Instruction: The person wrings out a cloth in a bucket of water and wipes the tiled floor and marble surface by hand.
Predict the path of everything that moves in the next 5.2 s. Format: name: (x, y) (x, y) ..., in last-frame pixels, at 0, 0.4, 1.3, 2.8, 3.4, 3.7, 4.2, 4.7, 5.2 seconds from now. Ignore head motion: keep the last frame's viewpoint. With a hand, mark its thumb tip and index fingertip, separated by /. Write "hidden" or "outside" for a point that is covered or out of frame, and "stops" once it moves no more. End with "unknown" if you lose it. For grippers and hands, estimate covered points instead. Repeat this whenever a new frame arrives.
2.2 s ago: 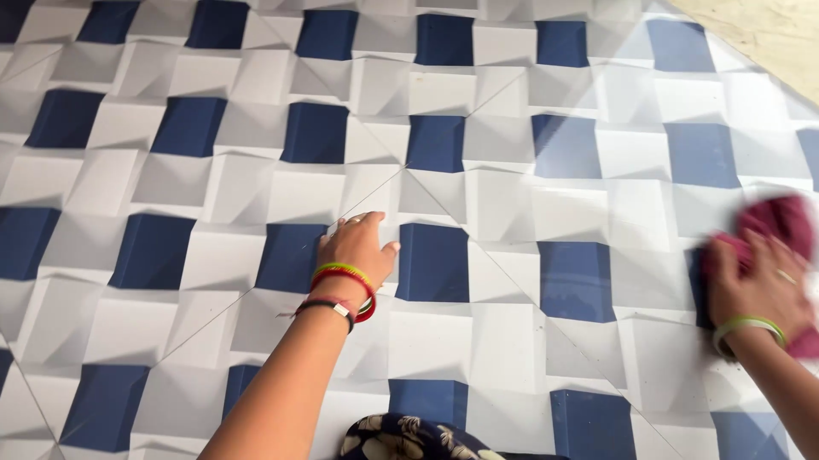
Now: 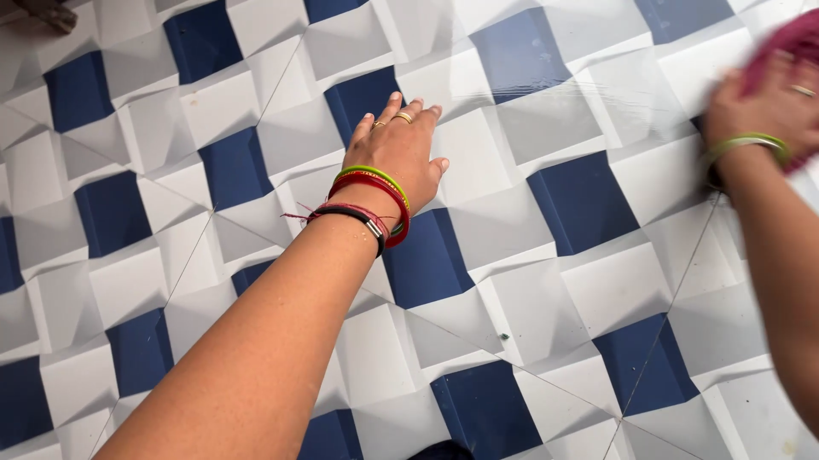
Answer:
maroon cloth: hidden (422, 96) (635, 286) (449, 174) outside (278, 368) (385, 346) outside outside
left hand: (441, 164)/(434, 110) (453, 182)/(450, 120) (452, 250)/(449, 202) (230, 338)/(202, 301) outside outside outside outside outside

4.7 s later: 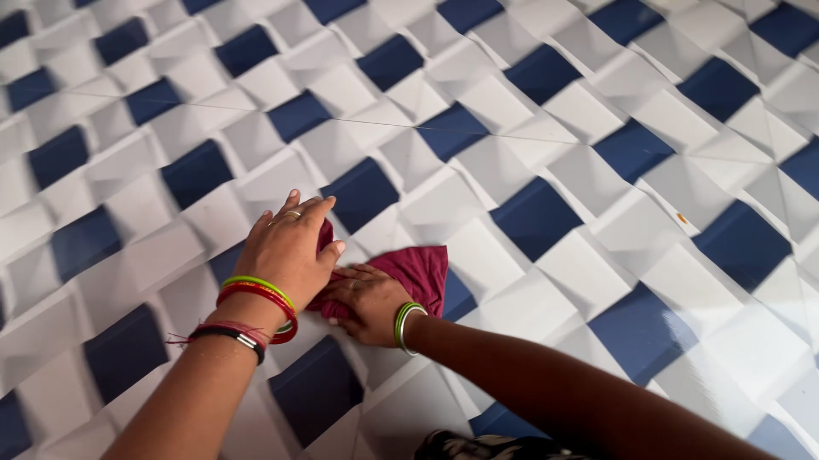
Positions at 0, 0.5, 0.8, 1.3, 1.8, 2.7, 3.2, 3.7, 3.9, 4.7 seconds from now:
maroon cloth: (390, 279) (271, 215) (59, 240) outside outside (57, 438) outside hidden hidden hidden
left hand: (339, 244)/(329, 200) (263, 287)/(215, 183) (66, 263)/(45, 193) outside outside (50, 342)/(52, 369) outside (103, 375)/(110, 348) (94, 366)/(99, 353) (56, 342)/(64, 341)
right hand: (335, 316)/(328, 288) (197, 146)/(210, 183) outside outside (51, 311)/(69, 299) (43, 429)/(71, 386) outside (137, 352)/(157, 338) (138, 349)/(149, 332) (58, 343)/(62, 329)

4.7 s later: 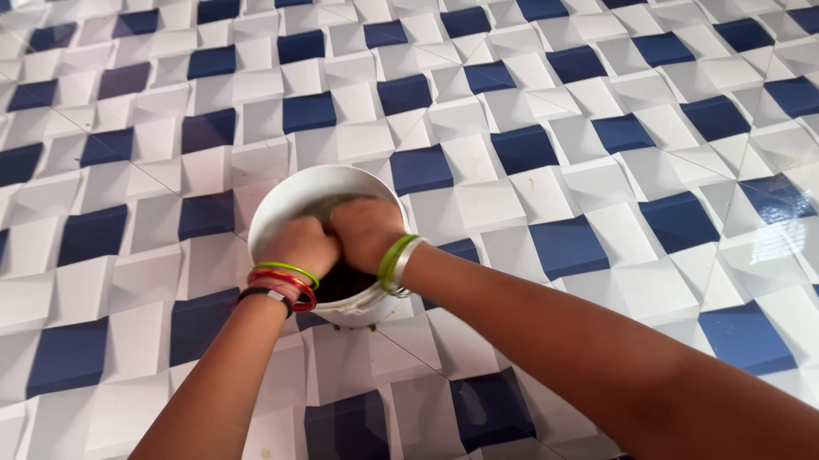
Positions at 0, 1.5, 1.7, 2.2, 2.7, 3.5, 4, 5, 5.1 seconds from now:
maroon cloth: hidden (313, 185) (351, 188) (331, 213) (332, 210) (323, 214) (336, 220) (336, 238) (338, 236)
left hand: (330, 243)/(323, 244) (318, 201)/(311, 158) (350, 218)/(322, 159) (361, 238)/(361, 208) (326, 230)/(314, 204) (361, 236)/(355, 228) (341, 236)/(320, 198) (360, 257)/(345, 254) (359, 252)/(345, 240)
right hand: (347, 244)/(344, 234) (321, 242)/(317, 129) (332, 191)/(346, 134) (337, 215)/(270, 182) (351, 229)/(350, 207) (328, 202)/(281, 207) (350, 229)/(345, 208) (332, 212)/(323, 205) (338, 217)/(332, 205)

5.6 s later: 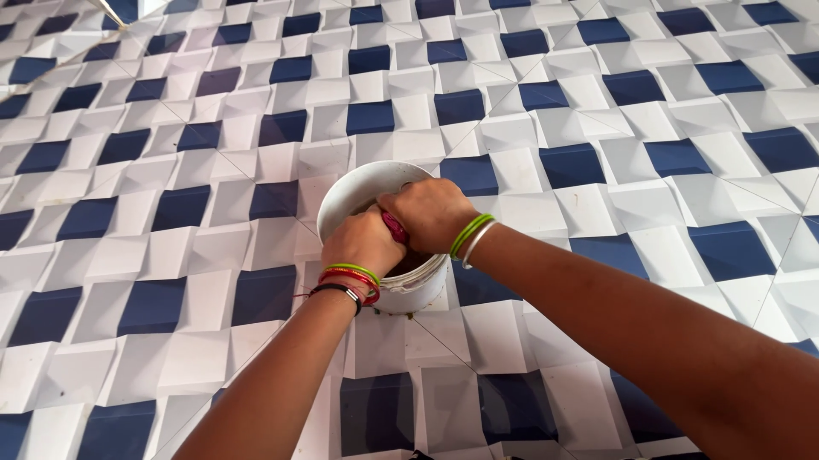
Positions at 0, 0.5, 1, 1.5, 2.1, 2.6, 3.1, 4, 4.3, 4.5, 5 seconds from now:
maroon cloth: (393, 226) (448, 167) (546, 209) (708, 276) outside hidden hidden hidden outside outside outside
left hand: (396, 243)/(386, 224) (454, 197)/(422, 154) (529, 196)/(519, 198) (721, 211)/(689, 218) outside unknown
right hand: (401, 233)/(388, 209) (474, 176)/(463, 133) (565, 214)/(560, 192) (762, 251)/(768, 242) outside unknown

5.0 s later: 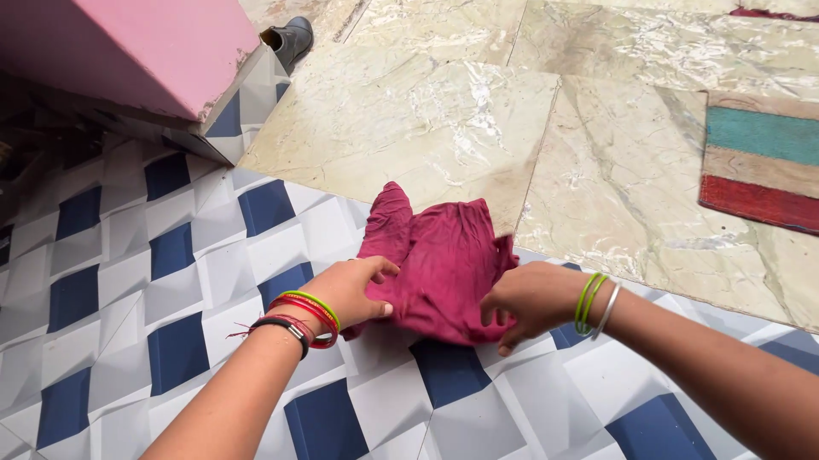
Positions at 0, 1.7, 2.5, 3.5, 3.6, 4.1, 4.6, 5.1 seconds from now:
maroon cloth: (435, 266) (388, 217) hidden (355, 177) (402, 175) (709, 220) (554, 289) outside
left hand: (387, 295)/(391, 264) (360, 241)/(337, 182) (332, 238)/(298, 178) (326, 227)/(286, 162) (339, 230)/(322, 173) (462, 250)/(454, 197) (529, 240)/(548, 203) (656, 275)/(680, 226)
right hand: (490, 336)/(487, 309) (378, 235)/(371, 199) unknown

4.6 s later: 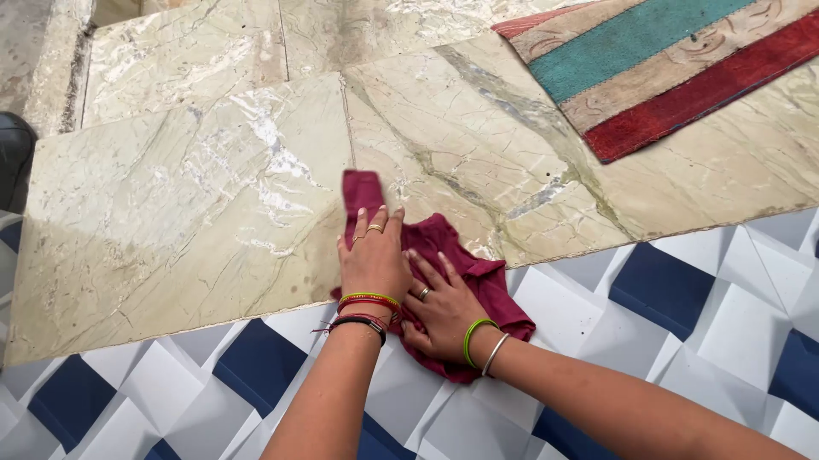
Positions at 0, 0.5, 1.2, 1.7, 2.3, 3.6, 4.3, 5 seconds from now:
maroon cloth: (442, 287) (678, 219) (715, 217) (715, 217) (567, 211) outside (498, 88) (756, 202)
striped doormat: (659, 57) (659, 57) (637, 64) (409, 138) (333, 172) stops
left hand: (396, 253)/(394, 207) (517, 234)/(515, 176) (477, 241)/(473, 191) (400, 238)/(384, 208) (469, 231)/(457, 210) (480, 180)/(454, 100) (487, 193)/(461, 100) (482, 190)/(462, 113)
right hand: (409, 319)/(401, 279) (655, 234)/(663, 189) (573, 138)/(583, 129) (339, 269)/(336, 241) (533, 266)/(531, 228) outside (478, 98)/(472, 69) (695, 148)/(750, 131)

